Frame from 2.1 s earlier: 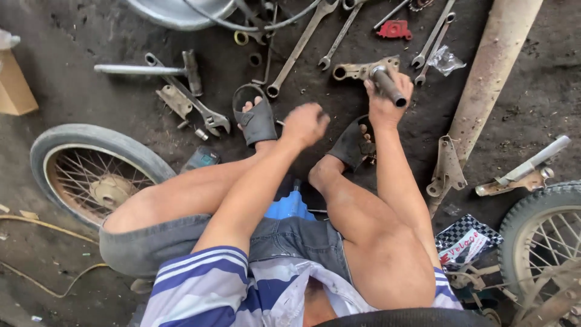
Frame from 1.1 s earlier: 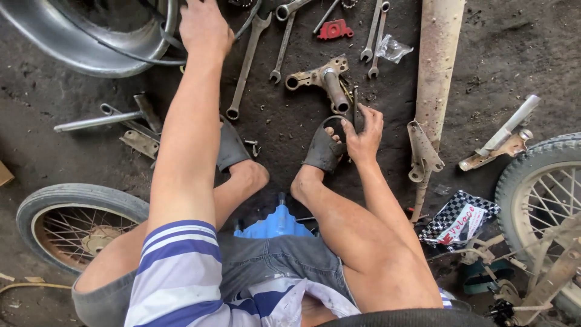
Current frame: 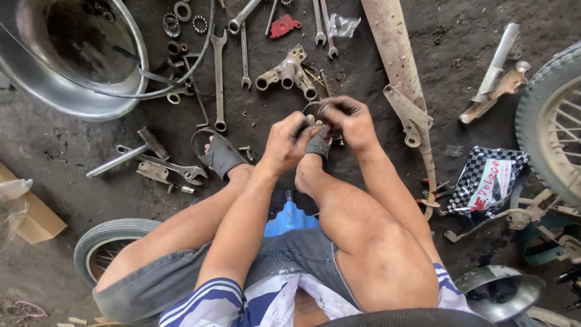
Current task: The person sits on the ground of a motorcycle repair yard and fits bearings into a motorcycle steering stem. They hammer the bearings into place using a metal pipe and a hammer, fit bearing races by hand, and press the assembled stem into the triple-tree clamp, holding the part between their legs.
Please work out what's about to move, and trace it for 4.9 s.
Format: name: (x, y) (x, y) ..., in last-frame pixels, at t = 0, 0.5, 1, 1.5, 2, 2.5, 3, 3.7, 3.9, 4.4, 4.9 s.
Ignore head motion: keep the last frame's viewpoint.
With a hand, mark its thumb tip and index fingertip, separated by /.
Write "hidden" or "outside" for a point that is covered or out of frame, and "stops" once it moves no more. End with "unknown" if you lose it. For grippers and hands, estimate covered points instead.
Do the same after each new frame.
steering stem with triple-tree clamp: (289, 73) (287, 73) (284, 77) (259, 64) (259, 64) (259, 64) (259, 64) (278, 40) (284, 42) (288, 49) (285, 62)
steel hammer with metal handle: (134, 153) (134, 153) (134, 153) (134, 153) (136, 154) (82, 163) (201, 59) (256, 52) (249, 44) (261, 62) (282, 86)
steel bearing race ring: (311, 116) (286, 77) hidden hidden hidden hidden hidden hidden hidden hidden hidden
left hand: (312, 128)/(305, 130) (292, 101)/(288, 62) (289, 97)/(273, 65) (141, 161)/(135, 158) (141, 162)/(138, 159) (102, 166)/(88, 146) (233, 75)/(228, 85) (274, 82)/(258, 62) (269, 79)/(254, 58) (271, 96)/(263, 79) (288, 105)/(279, 106)
right hand: (326, 108)/(327, 101) (289, 76)/(283, 70) (360, 58)/(345, 51) (331, 92)/(336, 72) (350, 106)/(353, 86) (347, 124)/(349, 110) (326, 83)/(330, 67) (289, 54)/(288, 35) (286, 54)/(290, 39) (295, 55)/(299, 43) (349, 81)/(350, 79)

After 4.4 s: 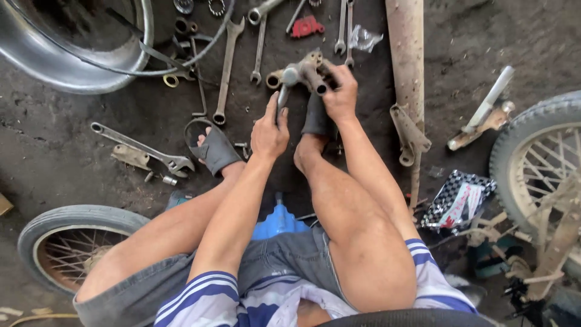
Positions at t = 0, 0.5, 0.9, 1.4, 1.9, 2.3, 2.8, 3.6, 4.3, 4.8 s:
steering stem with triple-tree clamp: (309, 74) (300, 83) stops
steel hammer with metal handle: (288, 85) (300, 108) (305, 115) (365, 53) (342, 79) (335, 72) (357, 115) (360, 64) (363, 60) (317, 99)
left hand: (282, 115)/(277, 96) (293, 124)/(283, 123) (286, 133)/(276, 135) (271, 78)/(260, 87) (259, 115)/(257, 122) (274, 113)/(275, 118) (301, 135)/(291, 134) (273, 90)/(268, 102) (265, 101)/(270, 108) (273, 126)/(266, 134)
right hand: (313, 80)/(320, 70) (351, 111)/(351, 109) (361, 99)/(361, 97) (310, 111)/(310, 109) (317, 110)/(315, 108) (323, 104)/(317, 103) (340, 109)/(327, 108) stops

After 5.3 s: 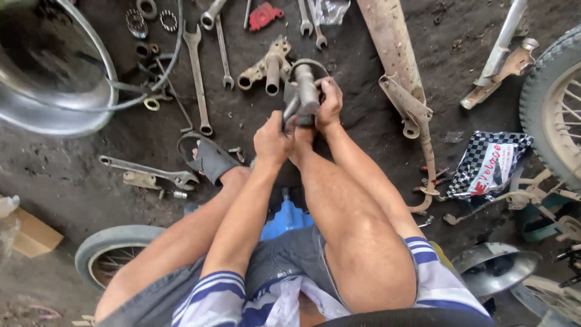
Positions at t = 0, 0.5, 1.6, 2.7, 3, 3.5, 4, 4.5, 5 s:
steel hammer with metal handle: (301, 98) (218, 82) (299, 100) (230, 54) (256, 85) (284, 124) (282, 94) (251, 65) (234, 76)
left hand: (291, 121)/(279, 126) (229, 110)/(239, 114) (286, 116)/(270, 120) (229, 81)/(229, 98) (258, 107)/(255, 118) (278, 140)/(269, 145) (283, 115)/(267, 120) (234, 86)/(236, 97) (235, 102)/(237, 117)

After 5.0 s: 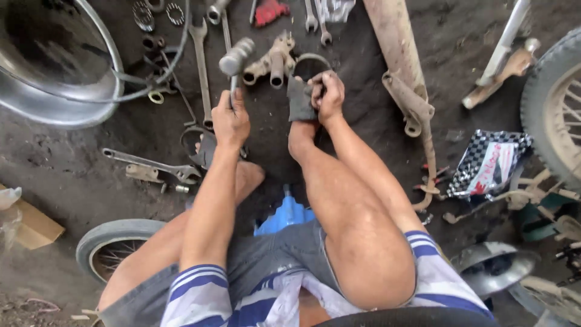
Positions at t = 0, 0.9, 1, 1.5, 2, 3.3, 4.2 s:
steering stem with triple-tree clamp: (276, 63) (276, 63) (276, 63) (276, 63) (276, 63) (289, 57) (435, 171)
steel hammer with metal handle: (236, 67) (309, 94) (292, 79) (290, 86) (213, 59) (231, 73) (230, 173)
left hand: (236, 94)/(236, 109) (304, 118)/(292, 116) (291, 104)/(280, 113) (289, 109)/(278, 112) (223, 82)/(237, 92) (245, 96)/(257, 108) (282, 179)/(271, 148)
right hand: (326, 78)/(315, 85) (328, 81)/(316, 86) (327, 82)/(315, 88) (329, 79)/(316, 85) (329, 81)/(317, 85) (291, 81)/(296, 47) outside

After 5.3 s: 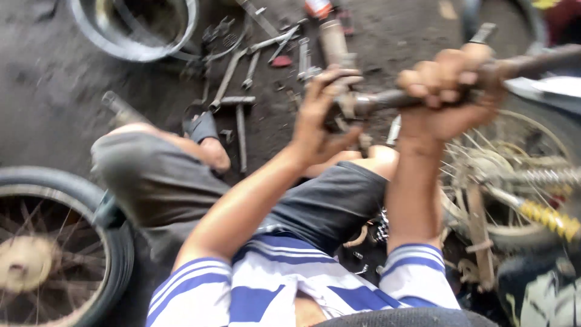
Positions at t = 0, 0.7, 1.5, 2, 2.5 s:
steering stem with triple-tree clamp: (381, 100) (363, 132) (363, 129) (365, 129) (374, 116)
steel hammer with metal handle: (240, 116) (240, 116) (240, 116) (240, 116) (248, 131)
steel bearing race ring: (356, 105) (351, 135) (349, 132) (351, 132) (359, 121)
left hand: (362, 128)/(358, 80) (361, 150)/(355, 128) (359, 148)/(336, 111) (359, 147)/(352, 128) (254, 156)/(240, 150)
right hand: (498, 67)/(469, 86) (431, 118)/(419, 131) (416, 115)/(406, 128) (423, 114)/(410, 127) (442, 114)/(424, 133)

